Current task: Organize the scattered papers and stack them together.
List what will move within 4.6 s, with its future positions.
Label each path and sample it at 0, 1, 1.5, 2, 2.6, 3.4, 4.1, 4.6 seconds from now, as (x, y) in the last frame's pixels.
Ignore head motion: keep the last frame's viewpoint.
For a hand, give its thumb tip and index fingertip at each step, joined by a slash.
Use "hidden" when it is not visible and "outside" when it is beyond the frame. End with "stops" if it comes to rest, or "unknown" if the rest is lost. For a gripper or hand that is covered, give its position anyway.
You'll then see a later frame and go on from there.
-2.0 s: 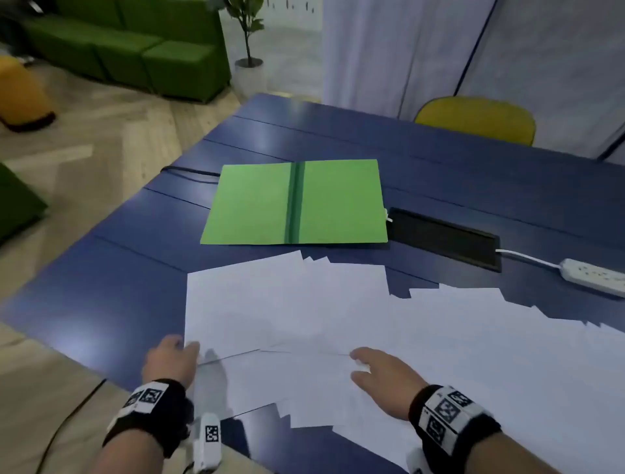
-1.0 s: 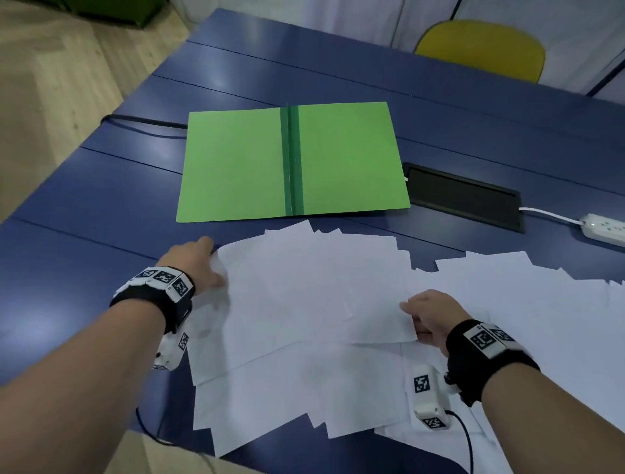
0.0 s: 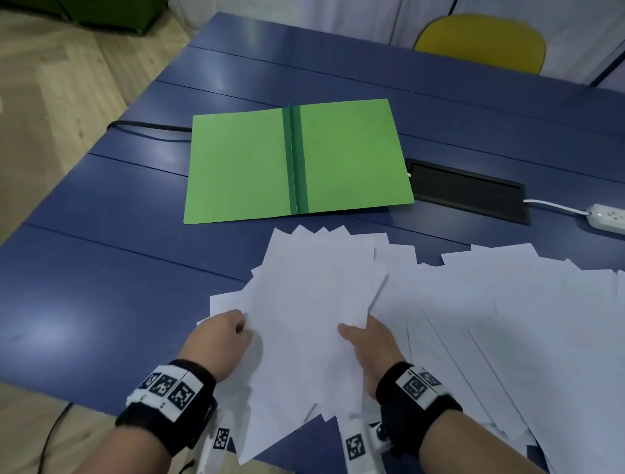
stack of white papers: (308, 318) (437, 375) (440, 376) (438, 375) (436, 375) (444, 367) (478, 367) (437, 372)
few white paper sheets: (264, 415) (264, 415) (283, 373) (301, 387) (281, 362) (416, 363) (500, 352) hidden
left hand: (244, 328)/(235, 339) (258, 315)/(259, 311) (218, 322)/(243, 292) (262, 315)/(258, 308) (222, 309)/(213, 313) (335, 345)/(333, 332) (380, 338)/(378, 321) (388, 334)/(375, 335)
right hand: (340, 327)/(336, 318) (476, 387)/(471, 378) (477, 385)/(471, 379) (476, 386)/(470, 378) (471, 385)/(467, 377) (477, 386)/(467, 374) (501, 383)/(486, 368) (484, 370)/(476, 362)

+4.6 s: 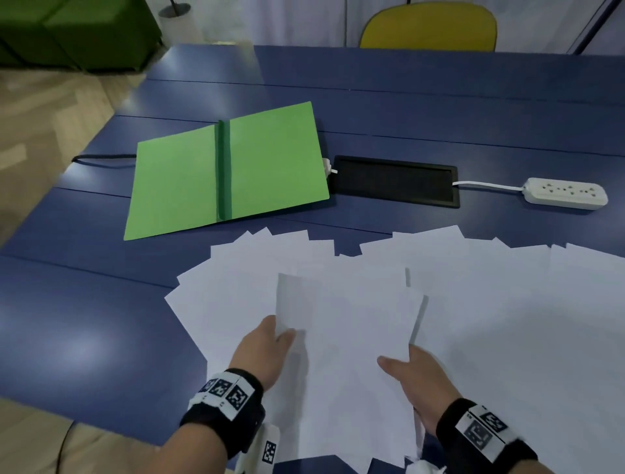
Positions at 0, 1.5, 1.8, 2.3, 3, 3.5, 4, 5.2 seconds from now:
stack of white papers: (347, 362) (366, 347) (363, 349) (359, 356) (352, 364) (354, 361) (356, 359) (356, 352)
few white paper sheets: (234, 293) (234, 293) (212, 318) (152, 231) hidden hidden hidden hidden
few white paper sheets: hidden hidden hidden (244, 314) (244, 314) (244, 314) (259, 304) (215, 277)
left hand: (288, 327)/(281, 329) (172, 274)/(187, 286) (183, 311)/(221, 309) (137, 255)/(144, 268) (279, 324)/(277, 320) (231, 320)/(203, 325) (241, 317)/(225, 324) (178, 281)/(179, 285)
right hand: (381, 357)/(378, 349) (399, 360)/(406, 354) (401, 360)/(402, 354) (401, 361)/(398, 353) (401, 342)/(396, 340) (401, 359)/(398, 349) stops

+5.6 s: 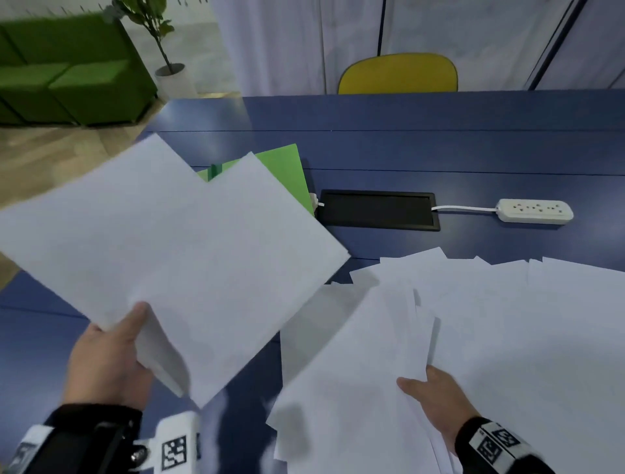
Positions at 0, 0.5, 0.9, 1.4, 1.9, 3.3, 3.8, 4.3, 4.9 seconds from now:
stack of white papers: (356, 381) (367, 377) (347, 380) (350, 380) (350, 376) (450, 374) (452, 376) (453, 375) (455, 370)
few white paper sheets: (181, 259) (333, 385) (337, 381) (342, 375) (344, 360) hidden hidden hidden hidden
few white paper sheets: hidden hidden hidden hidden hidden (327, 360) (339, 362) (329, 363) (267, 324)
left hand: (144, 303)/(141, 292) (266, 405)/(258, 404) (255, 364)/(242, 316) (280, 349)/(271, 318) (272, 338)/(261, 346) (287, 365)/(287, 368) (314, 358)/(308, 362) (307, 364)/(304, 370) (221, 337)/(220, 337)
right hand: (401, 382)/(397, 374) (403, 386)/(397, 382) (408, 388)/(398, 384) (402, 379)/(400, 384) (407, 389)/(406, 395) (492, 402)/(488, 392) (494, 401)/(490, 392) (493, 401)/(488, 393) (487, 400)/(483, 393)

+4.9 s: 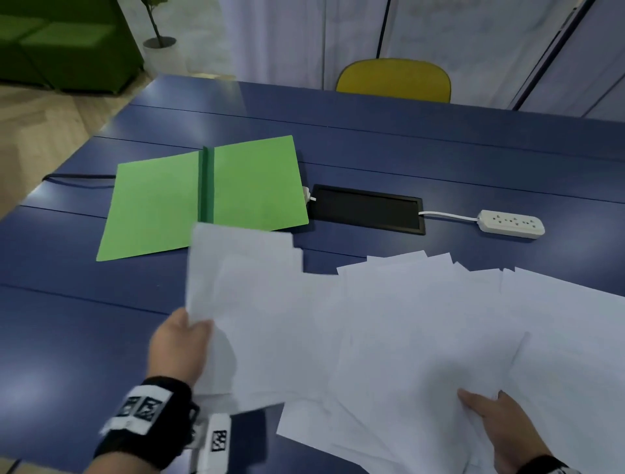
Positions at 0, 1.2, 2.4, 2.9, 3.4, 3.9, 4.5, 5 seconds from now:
stack of white papers: (430, 366) (358, 353) (466, 365) (464, 371) (460, 364) (434, 360) (377, 360) (335, 363)
few white paper sheets: (254, 313) (247, 352) hidden hidden hidden hidden hidden hidden
few white paper sheets: hidden hidden (343, 350) (351, 348) (320, 354) (288, 364) (216, 277) (313, 335)
left hand: (206, 322)/(205, 323) (217, 386)/(228, 382) (307, 350)/(291, 358) (329, 349)/(327, 323) (264, 344)/(261, 360) (247, 381)/(255, 364) (154, 319)/(163, 299) (262, 343)/(254, 340)
right hand: (457, 395)/(454, 389) (398, 354)/(392, 351) (491, 386)/(498, 386) (502, 396)/(495, 383) (502, 396)/(498, 388) (466, 389)/(464, 381) (399, 379)/(398, 375) (371, 374)/(368, 372)

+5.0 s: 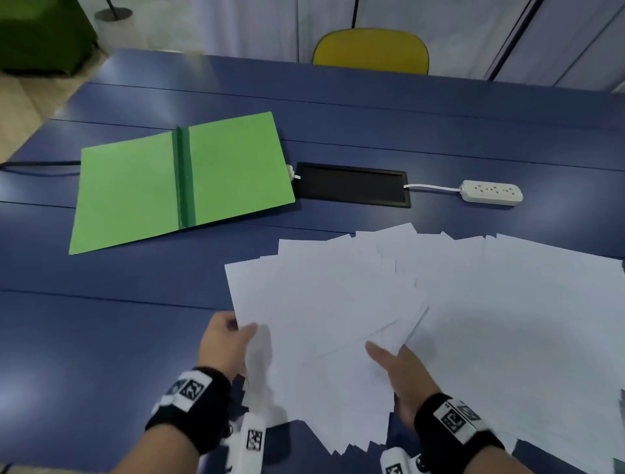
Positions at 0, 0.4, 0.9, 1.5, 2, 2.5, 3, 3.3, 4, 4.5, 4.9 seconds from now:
stack of white papers: (332, 337) (332, 346) (334, 350) (332, 335) (322, 314) (449, 311) (448, 322) (452, 320) (444, 319) (445, 351) (421, 344)
few white paper sheets: (308, 313) (310, 304) (288, 318) (291, 304) hidden hidden hidden hidden hidden hidden hidden
few white paper sheets: hidden hidden hidden hidden hidden (346, 312) (346, 312) (347, 298) (313, 268) (337, 273) (392, 317)
left hand: (257, 324)/(249, 322) (238, 285)/(231, 296) (215, 335)/(217, 336) (242, 341)/(238, 350) (251, 318)/(251, 325) (282, 328)/(284, 320) (344, 300)/(338, 307) (339, 281)/(337, 286) (282, 261)/(286, 255) (268, 261)/(266, 247) (325, 298)/(323, 305)
right hand: (367, 345)/(364, 343) (370, 361)/(368, 348) (363, 363)/(364, 355) (364, 351)/(365, 347) (346, 327)/(344, 328) (475, 336)/(468, 333) (490, 349)/(480, 347) (488, 349)/(478, 343) (493, 344)/(479, 345) (454, 351)/(447, 341) (455, 366)/(443, 360)

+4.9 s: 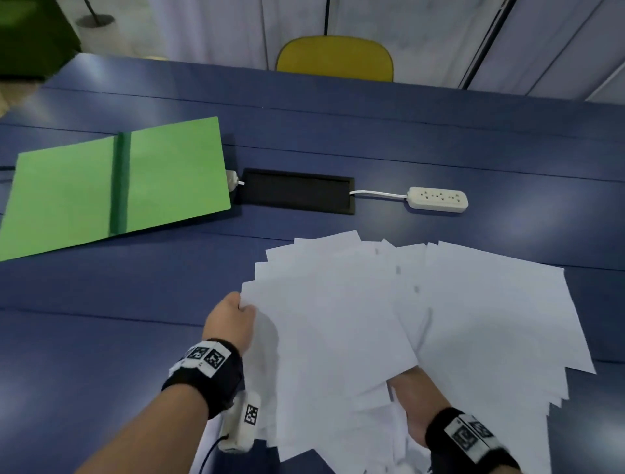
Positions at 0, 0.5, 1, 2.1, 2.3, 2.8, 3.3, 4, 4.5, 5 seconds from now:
stack of white papers: (342, 357) (334, 350) (333, 350) (341, 342) (399, 334) (420, 356) (419, 358) (419, 361) (410, 358) (381, 380)
few white paper sheets: hidden hidden hidden hidden (315, 274) (315, 274) (352, 275) (364, 285) (326, 270) (361, 249)
left hand: (247, 308)/(245, 315) (242, 388)/(238, 381) (259, 337)/(256, 336) (291, 320)/(284, 287) (263, 306)/(254, 294) (298, 288)/(293, 301) (313, 285)/(300, 292) (317, 302)/(314, 304) (268, 294)/(268, 298) (263, 290)/(269, 270)
right hand: (375, 380)/(364, 373) (390, 353)/(376, 359) (398, 335)/(370, 345) (366, 346)/(363, 335) (434, 358)/(426, 348) (454, 377)/(453, 374) (458, 379)/(456, 371) (458, 380)/(455, 372) (451, 380)/(450, 376) (420, 371)/(414, 359)

